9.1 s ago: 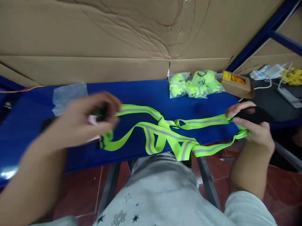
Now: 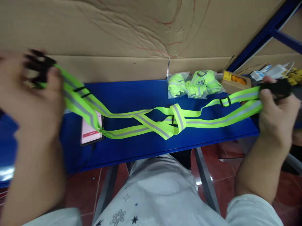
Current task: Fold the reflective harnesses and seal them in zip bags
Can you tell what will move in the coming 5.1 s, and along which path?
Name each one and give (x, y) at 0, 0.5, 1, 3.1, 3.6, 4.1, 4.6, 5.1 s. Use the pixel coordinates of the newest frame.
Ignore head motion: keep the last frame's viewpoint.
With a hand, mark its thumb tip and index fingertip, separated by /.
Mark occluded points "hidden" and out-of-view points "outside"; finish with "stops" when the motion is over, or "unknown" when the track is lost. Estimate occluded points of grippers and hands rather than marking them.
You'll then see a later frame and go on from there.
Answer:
neon green reflective harness: (163, 122) (166, 122) (162, 125) (165, 116) (160, 111) (145, 107) (149, 107) (145, 103)
right hand: (260, 91)/(265, 78) (186, 96)/(174, 74) (177, 96)/(168, 71) unknown

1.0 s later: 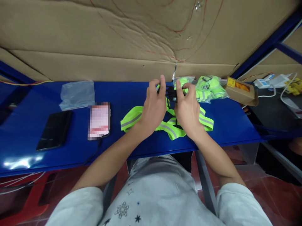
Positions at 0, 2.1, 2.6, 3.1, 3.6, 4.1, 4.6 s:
neon green reflective harness: (168, 126) (170, 117) (166, 111) (155, 106) (157, 107) (154, 103) (154, 104)
left hand: (163, 93)/(166, 75) (158, 96)/(160, 84) (156, 82)/(149, 63) unknown

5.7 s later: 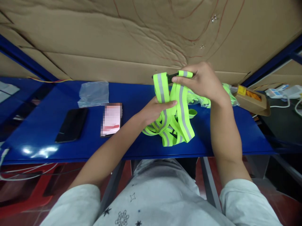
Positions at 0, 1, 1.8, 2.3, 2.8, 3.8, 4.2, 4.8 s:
neon green reflective harness: (171, 113) (167, 116) (176, 96) (166, 105) (171, 108) (192, 87) (184, 92) (205, 73)
left hand: (180, 101)/(181, 97) (182, 110)/(182, 104) (185, 118)/(183, 117) (182, 114)/(183, 110) (182, 120)/(187, 114) (165, 107)/(166, 95) (158, 84)/(158, 82) (178, 104)/(174, 95)

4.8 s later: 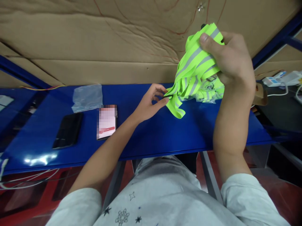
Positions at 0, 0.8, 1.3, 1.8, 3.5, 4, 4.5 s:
neon green reflective harness: (193, 66) (165, 95) (154, 102) (152, 96) (147, 88) (143, 90) (146, 89)
left hand: (170, 101)/(166, 92) (173, 119)/(172, 110) (172, 110)/(170, 106) (165, 110)/(163, 104) (144, 72)/(141, 84) unknown
right hand: (196, 37)/(196, 49) (157, 64)/(159, 77) (143, 76)/(149, 83) (140, 87)/(152, 87) (144, 87)/(151, 79) (150, 109)/(153, 104) (154, 102)/(154, 97)

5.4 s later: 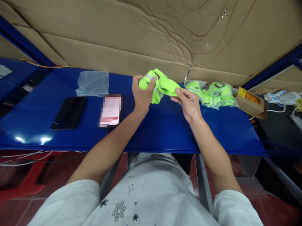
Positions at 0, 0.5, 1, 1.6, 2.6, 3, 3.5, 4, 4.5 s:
neon green reflective harness: (158, 85) (149, 80) (160, 87) (161, 92) (163, 107) (171, 112) (168, 110) (173, 105) (183, 122)
clear plastic zip bag: (93, 83) (93, 83) (93, 83) (93, 83) (93, 83) (93, 83) (116, 92) (136, 99) (163, 116)
left hand: (157, 76)/(148, 81) (144, 71)/(137, 77) (159, 78)/(150, 79) (161, 81)/(156, 84) (168, 92)/(170, 97) (177, 97)/(175, 105) unknown
right hand: (176, 89)/(175, 89) (194, 78)/(184, 80) (172, 91)/(171, 94) (170, 96)/(173, 93) (167, 108)/(155, 104) (176, 111)/(166, 111) (174, 113)/(164, 107) (176, 111)/(171, 98) (184, 130)/(173, 114)

